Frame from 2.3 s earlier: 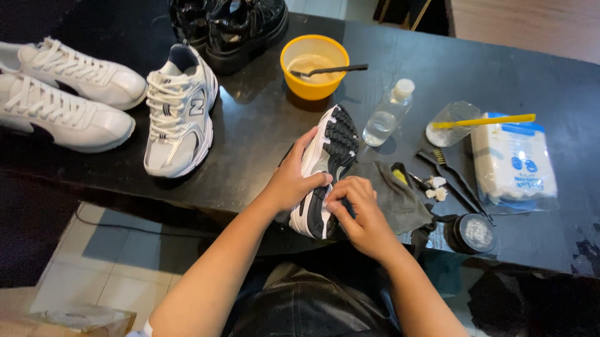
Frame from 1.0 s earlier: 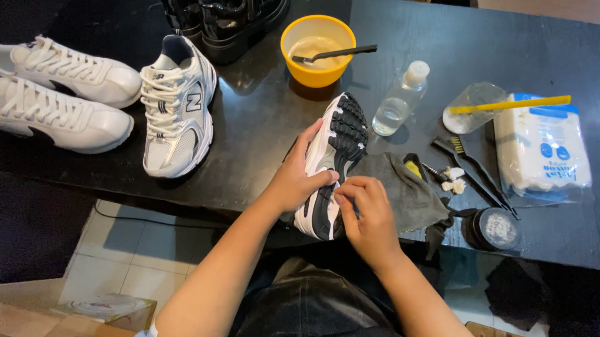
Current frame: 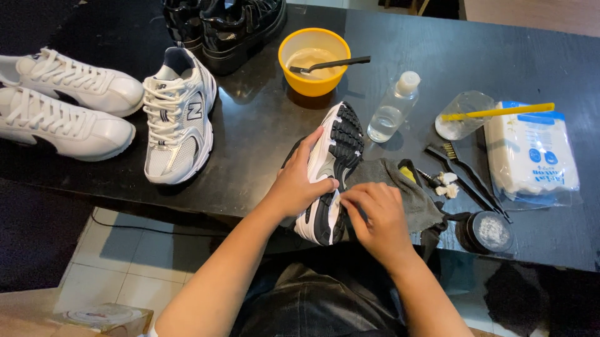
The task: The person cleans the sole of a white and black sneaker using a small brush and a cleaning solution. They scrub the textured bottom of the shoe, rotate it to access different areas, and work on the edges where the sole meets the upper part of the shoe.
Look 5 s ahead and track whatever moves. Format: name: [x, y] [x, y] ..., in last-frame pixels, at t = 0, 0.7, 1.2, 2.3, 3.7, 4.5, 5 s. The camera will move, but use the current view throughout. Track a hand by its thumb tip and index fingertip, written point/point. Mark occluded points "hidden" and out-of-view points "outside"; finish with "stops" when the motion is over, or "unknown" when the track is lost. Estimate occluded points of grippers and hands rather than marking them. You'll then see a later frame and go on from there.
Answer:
small white cotton wad: [339, 198] [339, 191] [339, 185] [347, 166] [341, 168] [346, 161] [345, 157]
right hand: [342, 201]/[342, 200] [342, 193]/[343, 190] [341, 185]/[339, 185] [352, 166]/[351, 166] [348, 168]/[347, 168] [352, 160]/[352, 161] [348, 158]/[348, 158]

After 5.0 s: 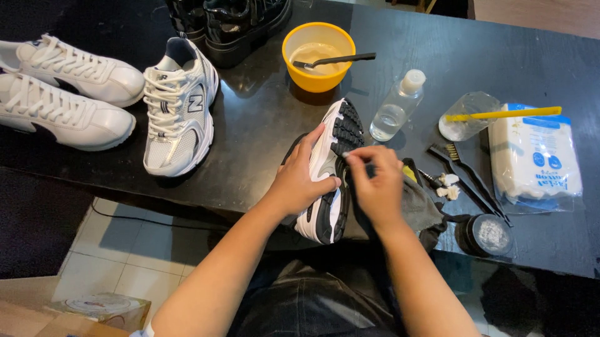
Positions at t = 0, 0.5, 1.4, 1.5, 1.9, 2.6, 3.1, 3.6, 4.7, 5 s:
small white cotton wad: [346, 154] [336, 161] [330, 161] [326, 163] [324, 155] [328, 171] [327, 174] [328, 175] [334, 160] [331, 178]
left hand: [339, 183]/[322, 122] [337, 182]/[322, 123] [337, 181]/[322, 121] [335, 179]/[320, 121] [317, 166]/[308, 121] [322, 176]/[313, 124] [318, 176]/[310, 128] [319, 177]/[311, 128] [322, 177]/[315, 126] [322, 178]/[309, 124]
right hand: [350, 156]/[349, 156] [342, 162]/[341, 164] [335, 161]/[334, 162] [332, 163]/[331, 164] [328, 155]/[329, 155] [332, 170]/[332, 172] [332, 174]/[334, 176] [335, 175]/[335, 175] [339, 162]/[340, 160] [337, 174]/[335, 175]

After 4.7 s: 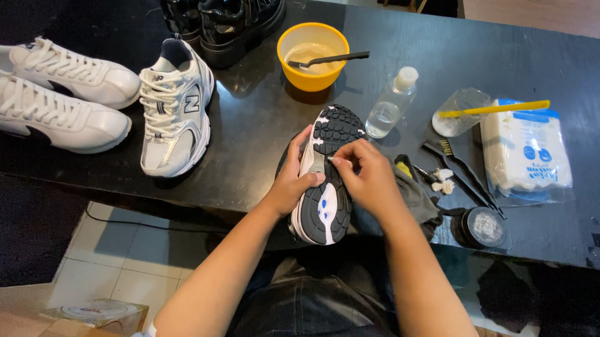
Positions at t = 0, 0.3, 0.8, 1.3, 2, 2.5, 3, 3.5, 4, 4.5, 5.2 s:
small white cotton wad: [331, 158] [328, 175] [329, 172] [336, 168] [340, 174] [341, 176] [341, 169] [343, 155] [350, 148] [345, 165] [349, 150]
right hand: [336, 160]/[336, 158] [334, 172]/[332, 173] [337, 173]/[333, 171] [343, 167]/[341, 165] [345, 175]/[344, 176] [346, 175]/[346, 175] [345, 167]/[345, 166] [349, 155]/[349, 153] [356, 149]/[355, 149] [351, 163]/[350, 165] [356, 153]/[355, 152]

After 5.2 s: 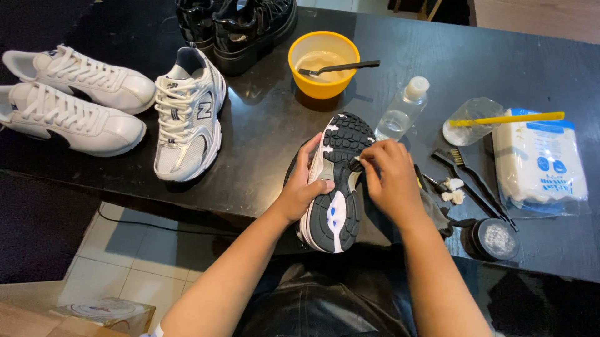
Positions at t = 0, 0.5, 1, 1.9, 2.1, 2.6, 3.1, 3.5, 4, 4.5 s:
small white cotton wad: [357, 158] [359, 157] [357, 159] [357, 161] [352, 167] [357, 160] [365, 156] [353, 164] [369, 156] [369, 157]

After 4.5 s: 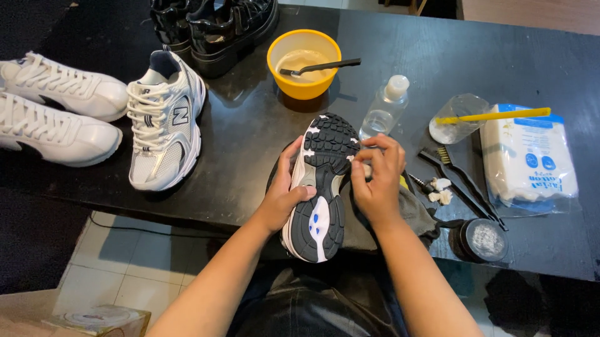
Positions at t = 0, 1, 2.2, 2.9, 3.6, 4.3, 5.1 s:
small white cotton wad: [352, 159] [365, 168] [354, 167] [352, 162] [349, 160] [343, 168] [339, 171]
right hand: [356, 163]/[358, 165] [357, 160]/[359, 164] [349, 166]/[350, 170] [358, 163]/[357, 167] [353, 163]/[353, 168] [349, 166]/[349, 170] [343, 169]/[343, 171]

